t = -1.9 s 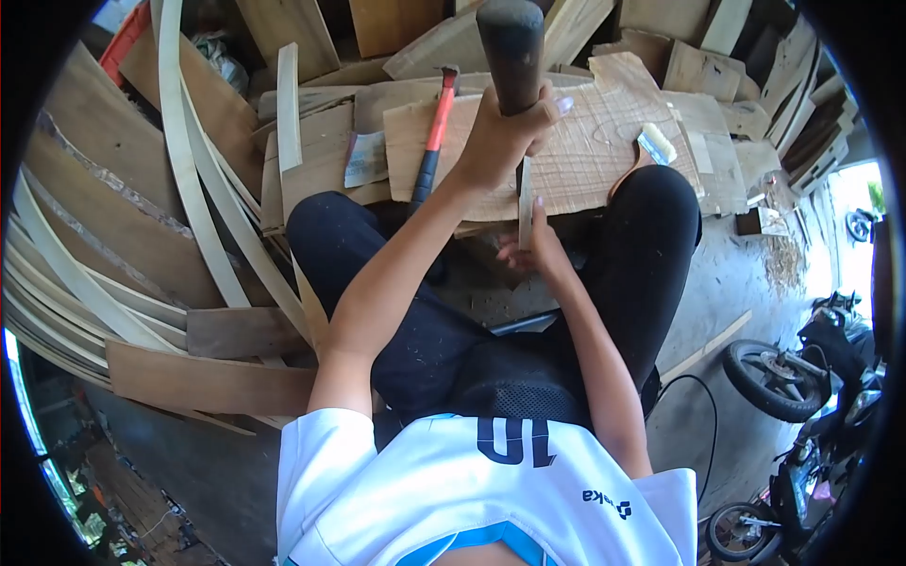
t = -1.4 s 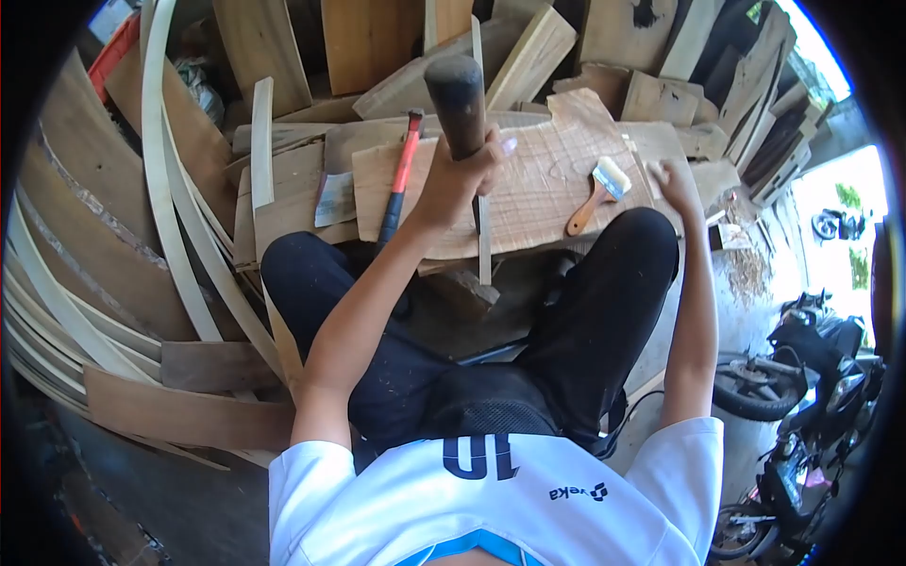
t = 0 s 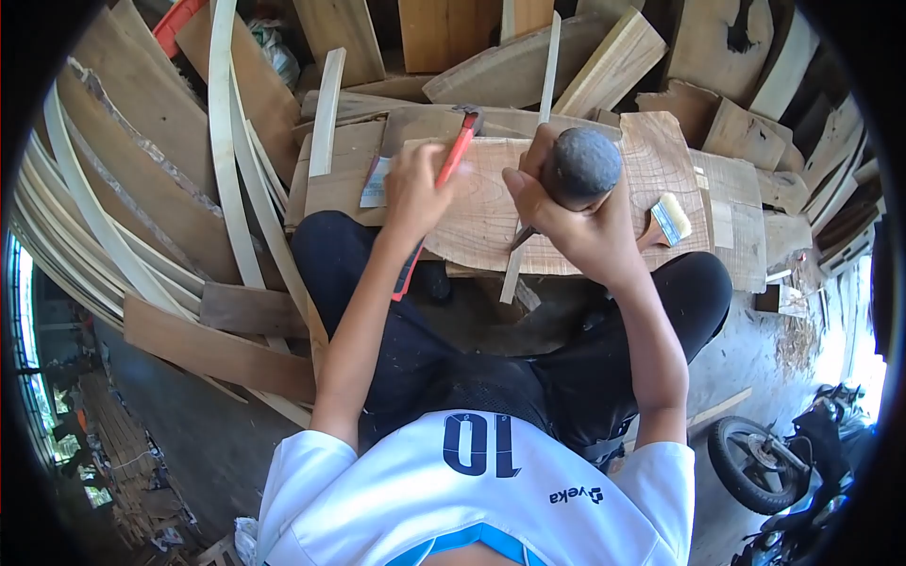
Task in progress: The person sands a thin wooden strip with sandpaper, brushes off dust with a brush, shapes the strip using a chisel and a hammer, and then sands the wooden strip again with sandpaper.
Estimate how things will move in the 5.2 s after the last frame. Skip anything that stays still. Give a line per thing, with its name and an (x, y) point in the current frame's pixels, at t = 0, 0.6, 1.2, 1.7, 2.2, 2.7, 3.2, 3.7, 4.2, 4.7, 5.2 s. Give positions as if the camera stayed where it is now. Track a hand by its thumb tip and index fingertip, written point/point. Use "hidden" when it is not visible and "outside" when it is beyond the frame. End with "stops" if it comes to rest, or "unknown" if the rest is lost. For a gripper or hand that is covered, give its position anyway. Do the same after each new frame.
wooden-handled chisel: (552, 205) (580, 159) (691, 156) (576, 217) (395, 248) (417, 284) (411, 222) (423, 219) (443, 139) (476, 296) (459, 323)
thin wooden strip: (537, 153) (536, 160) (531, 185) (547, 183) (554, 192) (559, 210) (496, 200) (491, 157) (515, 98) (525, 268) (509, 288)
left hand: (467, 173)/(445, 152) (512, 258)/(493, 250) (496, 283)/(476, 263) (525, 273)/(503, 259) (422, 250)/(418, 263) (444, 292)/(441, 300) (469, 231)/(468, 211) (492, 232)/(482, 213) (493, 124)/(512, 137) (496, 310)/(487, 314) (461, 344)/(474, 297)
right hand: (507, 179)/(538, 194) (575, 90)/(586, 106) (753, 111)/(751, 134) (488, 283)/(528, 269) (527, 170)/(561, 152) (554, 191)/(549, 202) (498, 254)/(486, 276) (513, 249)/(500, 286) (506, 191)/(479, 223) (641, 105)/(629, 116) (601, 132)/(614, 140)

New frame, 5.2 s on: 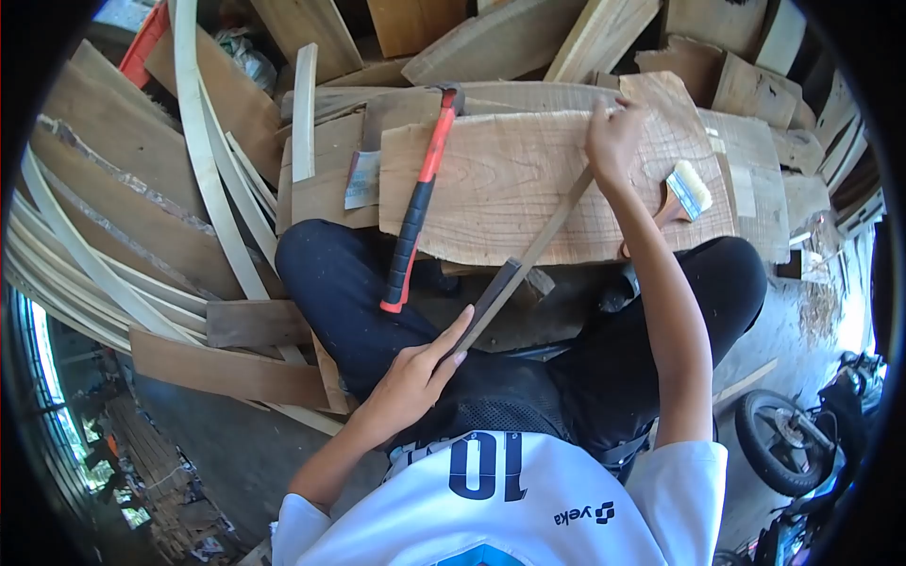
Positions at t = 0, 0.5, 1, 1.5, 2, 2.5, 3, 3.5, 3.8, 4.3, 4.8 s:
wooden-handled chisel: (456, 333) (466, 333) (478, 306) (489, 291) (481, 320) (471, 316) (472, 320) (478, 316) (478, 315) stops
thin wooden strip: (512, 283) (511, 288) (518, 282) (526, 271) (536, 266) (514, 279) (513, 280) (519, 273) (518, 273) (516, 273) (512, 278)
left hand: (460, 355)/(470, 303) (463, 353)/(474, 306) (474, 329)/(492, 281) (483, 316)/(502, 263) (482, 340)/(486, 289) (461, 338)/(481, 297) (454, 349)/(484, 303) (457, 349)/(490, 298) (461, 345)/(488, 297) (458, 341)/(486, 293) (454, 336)/(485, 290)
right hand: (601, 97)/(616, 104) (563, 103)/(602, 82) (587, 105)/(597, 87) (597, 107)/(615, 81) (611, 96)/(612, 78) unknown

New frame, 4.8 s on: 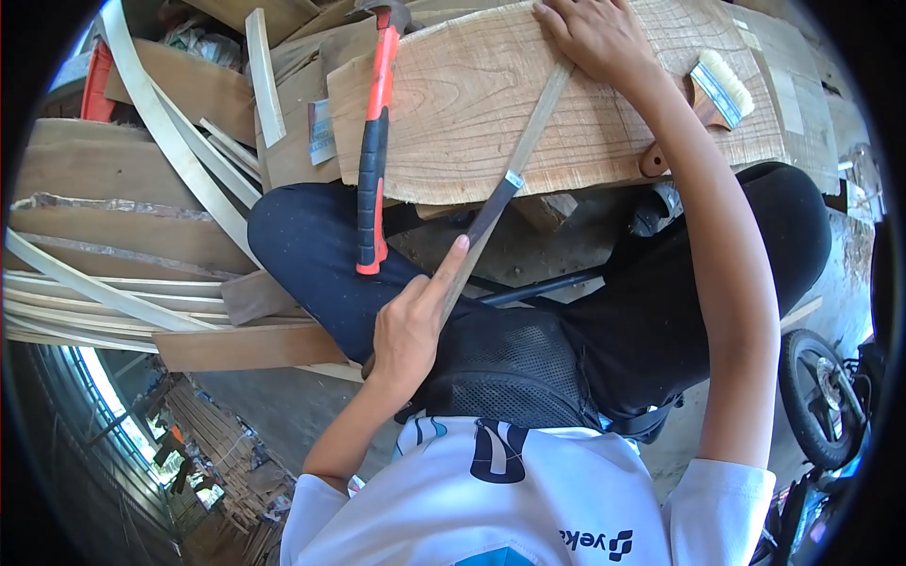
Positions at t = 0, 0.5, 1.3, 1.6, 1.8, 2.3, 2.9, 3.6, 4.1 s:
wooden-handled chisel: (453, 260) (451, 263) (464, 244) (456, 256) (462, 237) (455, 253) (458, 251) (470, 233) (459, 248)
left hand: (439, 291)/(462, 235) (437, 294)/(461, 239) (455, 277)/(474, 218) (443, 294)/(465, 235) (444, 282)/(466, 220) (446, 286)/(471, 221) (442, 291)/(465, 227) (449, 275)/(478, 209) (441, 292)/(466, 228)

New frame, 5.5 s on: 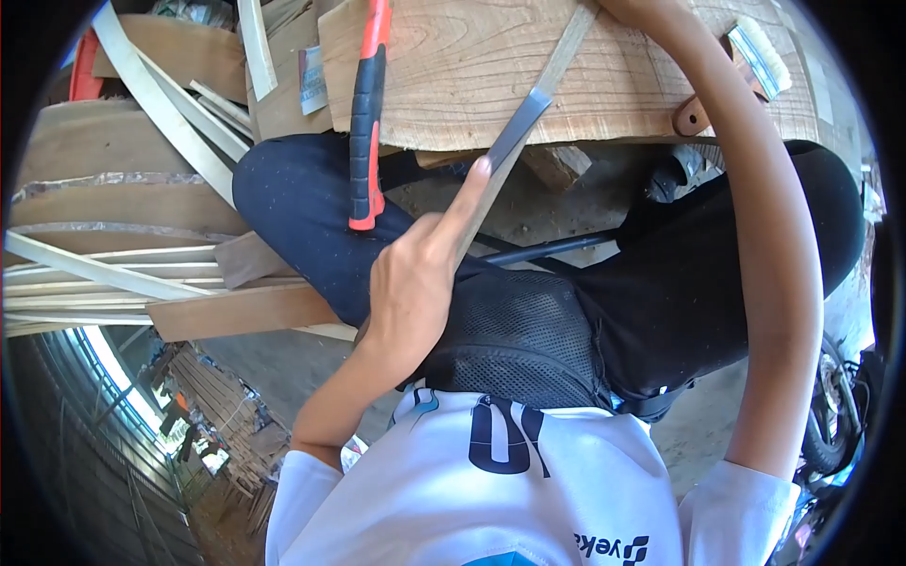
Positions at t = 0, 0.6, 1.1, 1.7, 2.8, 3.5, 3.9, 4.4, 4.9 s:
wooden-handled chisel: (467, 191) (459, 206) (472, 184) (466, 203) (481, 170) (486, 157) (483, 164) (475, 171) (446, 210)
left hand: (446, 235)/(483, 156) (441, 251)/(472, 175) (437, 227)/(486, 154) (446, 244)/(478, 173) (449, 216)/(493, 136) (457, 202)/(501, 120) (457, 201)/(500, 119) (447, 216)/(487, 136) (480, 249)/(463, 171)

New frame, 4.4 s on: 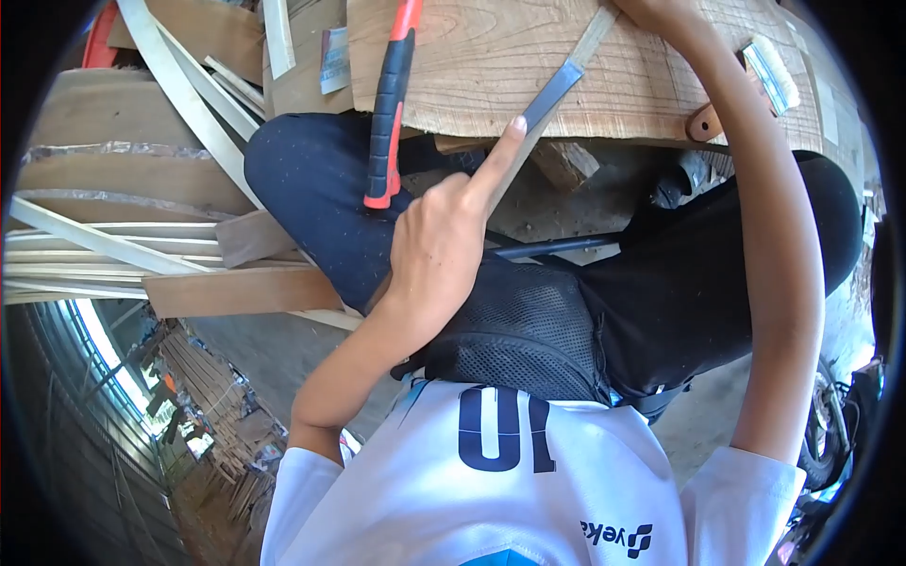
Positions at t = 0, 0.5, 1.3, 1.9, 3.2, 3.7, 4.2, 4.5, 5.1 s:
wooden-handled chisel: (497, 157) (466, 191) (469, 239) (490, 282) (282, 274) (135, 199) (513, 218) (543, 196) (536, 193)
thin wooden strip: (524, 147) (522, 155) (503, 186) (572, 209) (350, 225) (473, 22) hidden hidden hidden
left hand: (465, 200)/(512, 124) (495, 235)/(487, 155) (466, 290)/(478, 212) (477, 313)/(483, 260) (328, 277)/(280, 172) (195, 153)/(126, 100) (506, 274)/(493, 184) (529, 266)/(527, 163) (525, 249)/(511, 147)
right hand: outside outside outside outside/(674, 8) unknown

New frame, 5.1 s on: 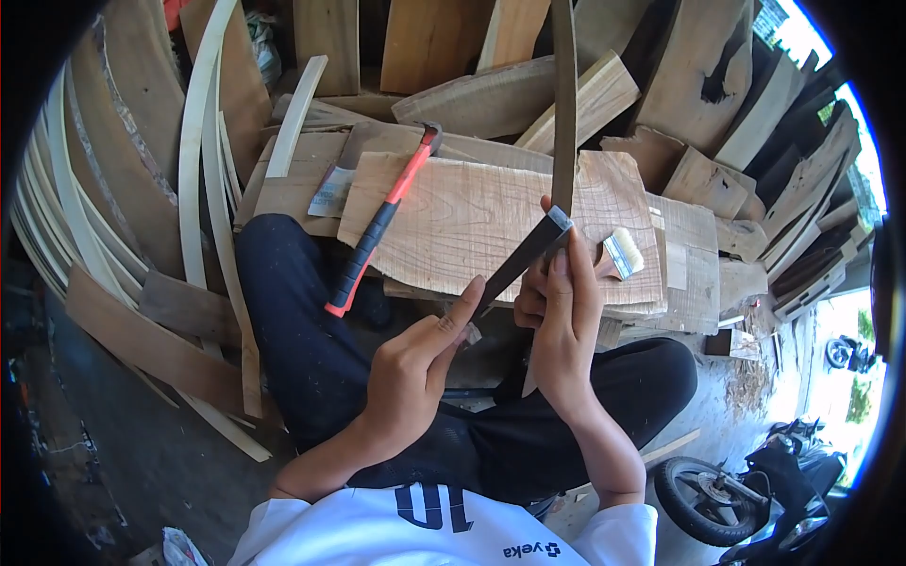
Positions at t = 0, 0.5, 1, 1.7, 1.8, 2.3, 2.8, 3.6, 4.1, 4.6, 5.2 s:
wooden-handled chisel: (474, 307) (324, 208) (301, 171) (312, 165) stops
thin wooden strip: (565, 163) (558, 152) (558, 127) (533, 147) (535, 149) (508, 162) (498, 157) (473, 178) (497, 170) (479, 177) (430, 205)
piece of sandpaper: (331, 192) (331, 192) (331, 192) (331, 192) (331, 192) (331, 192) (331, 192) (331, 192) (339, 195) (499, 221) (470, 259)
left hand: (459, 340)/(478, 278) (332, 171)/(319, 144) (299, 156)/(296, 155) (526, 226)/(532, 206) (521, 228)/(524, 210) (495, 235)/(498, 225) (473, 207)/(479, 190) (425, 160)/(424, 152) (327, 156)/(327, 155) (465, 215)/(478, 209) (470, 258)/(467, 244)
right hand: (560, 258)/(558, 205) (568, 246)/(539, 243) (558, 223)/(532, 233) (522, 247)/(536, 203) (519, 250)/(533, 207) (507, 260)/(518, 208) (500, 261)/(509, 217) (488, 278)/(489, 230) (511, 261)/(494, 243) (504, 257)/(500, 226) (476, 290)/(468, 306)

